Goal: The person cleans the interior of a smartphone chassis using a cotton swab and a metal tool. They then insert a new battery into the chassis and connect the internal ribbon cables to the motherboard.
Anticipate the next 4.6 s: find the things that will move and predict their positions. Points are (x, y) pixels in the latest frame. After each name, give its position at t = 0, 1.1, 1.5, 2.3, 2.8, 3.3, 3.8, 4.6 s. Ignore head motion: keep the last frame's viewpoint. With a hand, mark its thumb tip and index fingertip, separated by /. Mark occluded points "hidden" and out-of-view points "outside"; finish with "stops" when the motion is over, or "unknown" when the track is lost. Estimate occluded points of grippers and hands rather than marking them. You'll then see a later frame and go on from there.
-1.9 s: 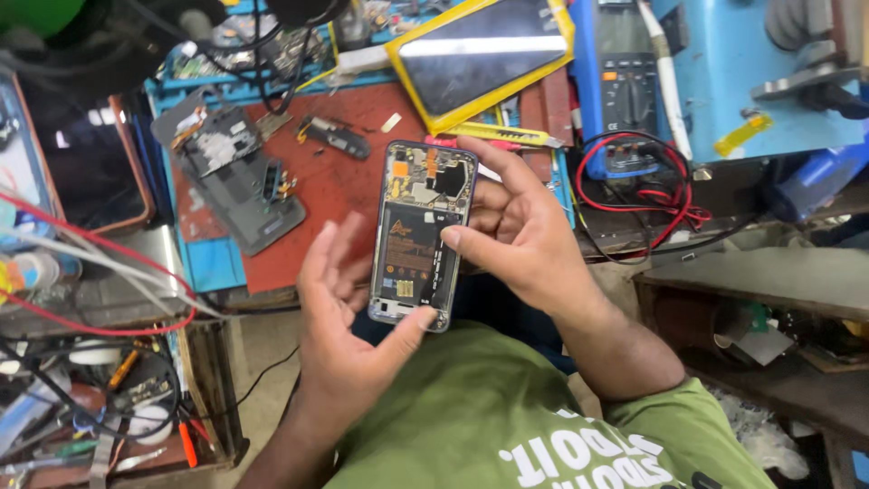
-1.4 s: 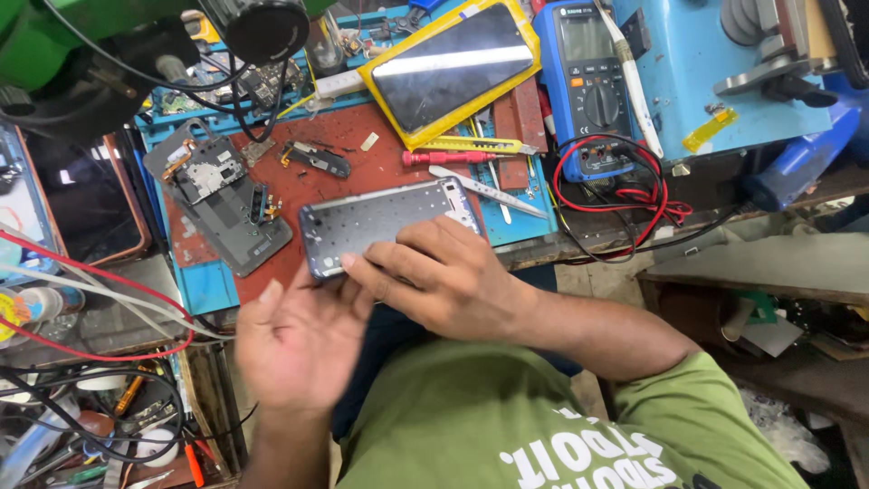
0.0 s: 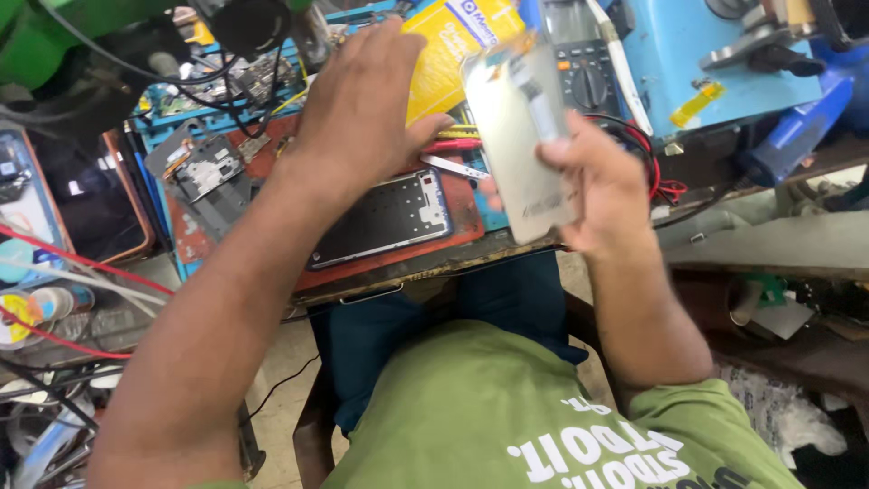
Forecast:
white-backed phone screen: (523, 136) (454, 101) (432, 90) stops
yellow Meetoo packet: (445, 52) (328, 303) (404, 202) outside outside outside (18, 259) (18, 259)
yellow-backed phone screen: hidden hidden hidden (439, 198) (436, 204) (430, 202) (447, 214) (474, 297)
left hand: (442, 120)/(418, 52) (324, 361)/(277, 301) (357, 392)/(114, 294) outside outside (75, 389)/outside (68, 385)/(20, 376) (375, 310)/(403, 288)

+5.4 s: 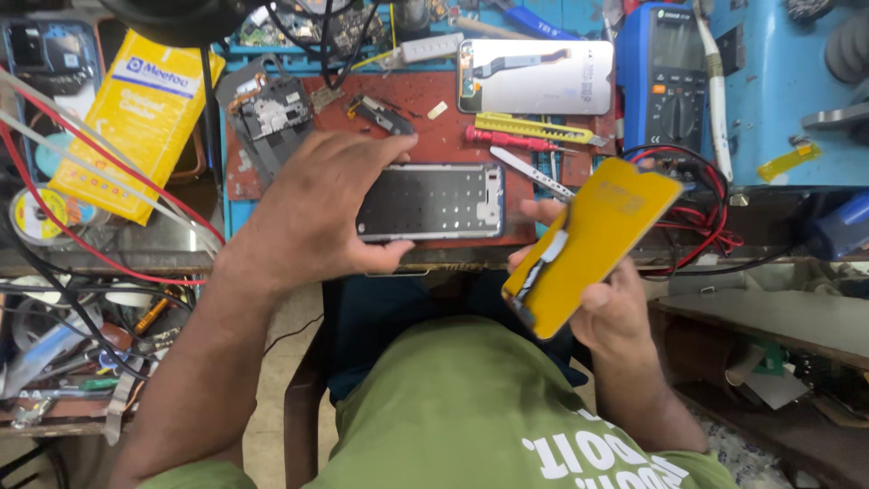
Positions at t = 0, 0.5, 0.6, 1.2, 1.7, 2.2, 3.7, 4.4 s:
blue smartphone chassis: (428, 201) (416, 264) (407, 267) (390, 152) (378, 150) (371, 151) (435, 195) (442, 204)
yellow-backed phone screen: (592, 247) (593, 281) (570, 286) (519, 199) (507, 212) (506, 220) (607, 170) (579, 191)
left hand: (403, 251)/(408, 138) (432, 334)/(265, 156) (435, 339)/(299, 154) (340, 166)/(386, 95) (315, 176)/(364, 100) (310, 193)/(353, 100) (441, 273)/(355, 125) (453, 273)/(370, 129)
right hand: (592, 291)/(553, 205) (633, 339)/(526, 231) (626, 329)/(506, 238) (497, 267)/(553, 133) (495, 293)/(564, 162) (496, 298)/(566, 167) (567, 269)/(614, 139) (542, 288)/(612, 135)

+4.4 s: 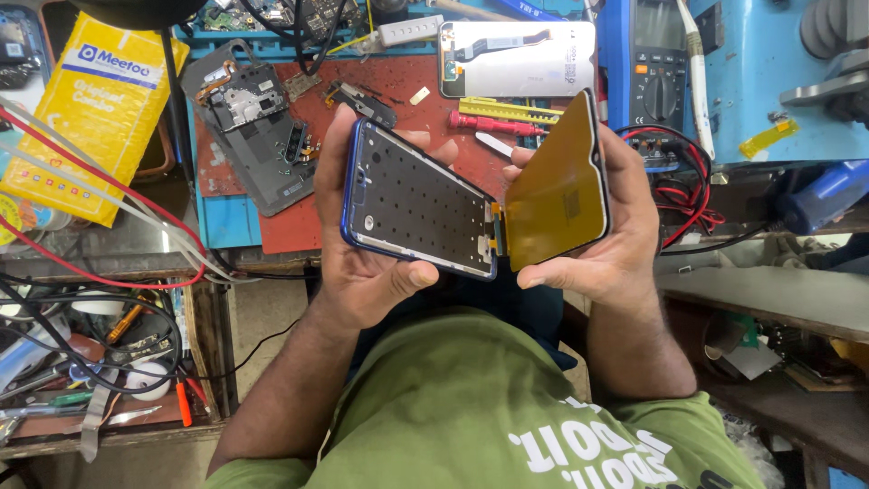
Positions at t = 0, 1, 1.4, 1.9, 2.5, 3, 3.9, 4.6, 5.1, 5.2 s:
blue smartphone chassis: (420, 201) (408, 201) (420, 208) (432, 172) (437, 191) (457, 208) (449, 200) (439, 184) (445, 194) (448, 194)
yellow-backed phone screen: (557, 183) (450, 199) (435, 210) (435, 173) (436, 207) (455, 223) hidden hidden hidden hidden
left hand: (435, 273)/(340, 127) (451, 277)/(379, 143) (440, 273)/(370, 140) (386, 186)/(341, 119) (375, 214)/(345, 174) (391, 234)/(376, 186) (387, 192)/(375, 116) (405, 208)/(374, 132) (423, 223)/(382, 149) (423, 224)/(384, 152)
right hand: (525, 282)/(587, 125) (469, 287)/(485, 172) (459, 291)/(456, 198) (501, 228)/(540, 144) (527, 234)/(530, 209) (546, 236)/(550, 209) (531, 226)/(520, 234) (457, 222)/(441, 208) (463, 220)/(477, 184) (468, 212)/(512, 155)

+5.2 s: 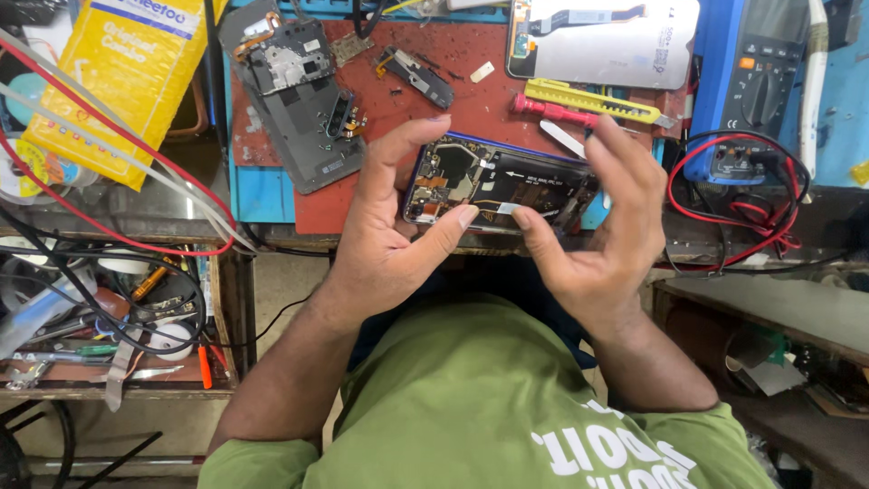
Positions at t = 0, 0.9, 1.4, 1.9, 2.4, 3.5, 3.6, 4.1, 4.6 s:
blue smartphone chassis: (502, 186) (493, 227) (495, 226) (511, 235) stops
left hand: (468, 216)/(437, 130) (489, 232)/(488, 120) (515, 235)/(505, 154) (531, 249)/(521, 167) (536, 247)/(532, 172) (537, 244)/(537, 189) stops
right hand: (519, 208)/(586, 151) (544, 206)/(525, 175) (543, 225)/(538, 191) (548, 241)/(555, 212) stops

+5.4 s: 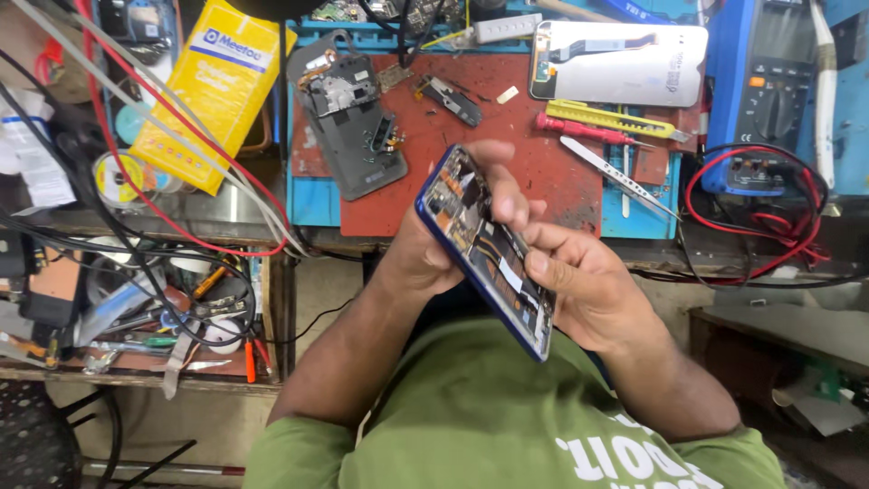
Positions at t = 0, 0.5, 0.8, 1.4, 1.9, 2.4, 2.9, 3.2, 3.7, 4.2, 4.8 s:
blue smartphone chassis: (486, 251) (489, 262) (517, 169) (510, 162) (511, 162) (501, 163) (495, 165) stops
yellow-backed phone screen: hidden hidden (507, 177) (502, 170) (502, 169) (495, 169) stops
left hand: (445, 256)/(505, 149) (453, 222)/(455, 204) (482, 148)/(485, 130) (481, 148)/(483, 128) (483, 148)/(481, 126) (484, 145)/(482, 125) (481, 140)/(479, 122) stops
right hand: (536, 258)/(501, 247) (524, 258)/(492, 257) (550, 214)/(561, 175) (532, 204)/(543, 169) (534, 201)/(545, 167) (527, 196)/(537, 166) stops

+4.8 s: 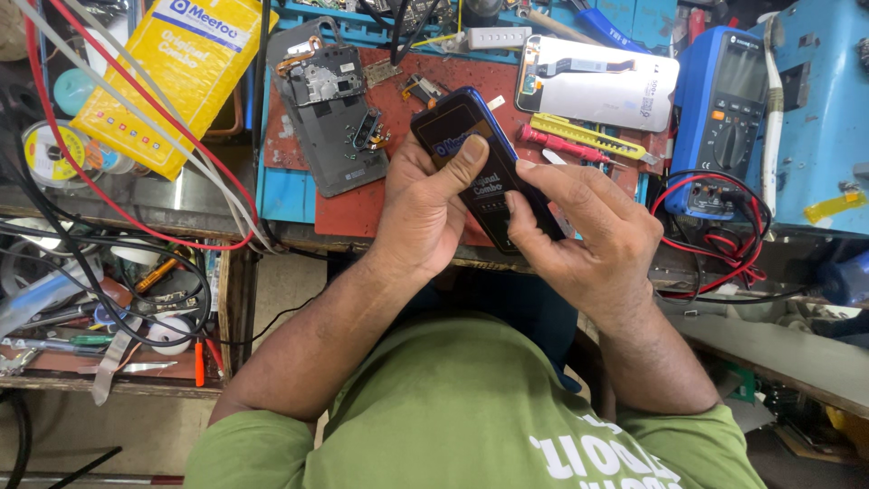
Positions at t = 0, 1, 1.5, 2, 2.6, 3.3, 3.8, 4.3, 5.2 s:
blue smartphone chassis: (487, 170) (487, 170) (485, 170) (486, 170) (484, 171) (493, 160) (493, 218) (499, 247) (492, 294)
metal tweezers: (554, 158) (554, 158) (554, 158) (554, 158) (554, 158) (554, 158) (554, 158) (595, 191) (602, 238)
left hand: (474, 145)/(468, 125) (473, 144)/(468, 126) (472, 144)/(468, 126) (471, 145)/(468, 128) (471, 143)/(468, 123) (445, 133)/(468, 100) (505, 252)/(488, 169) (498, 277)/(516, 190) (453, 290)/(485, 233)
right hand: (515, 196)/(530, 167) (513, 196)/(528, 168) (513, 196)/(528, 168) (512, 198)/(527, 168) (511, 197)/(526, 166) (535, 210)/(553, 148) (507, 308)/(540, 275) (609, 216)/(621, 197) (564, 245)/(553, 222)

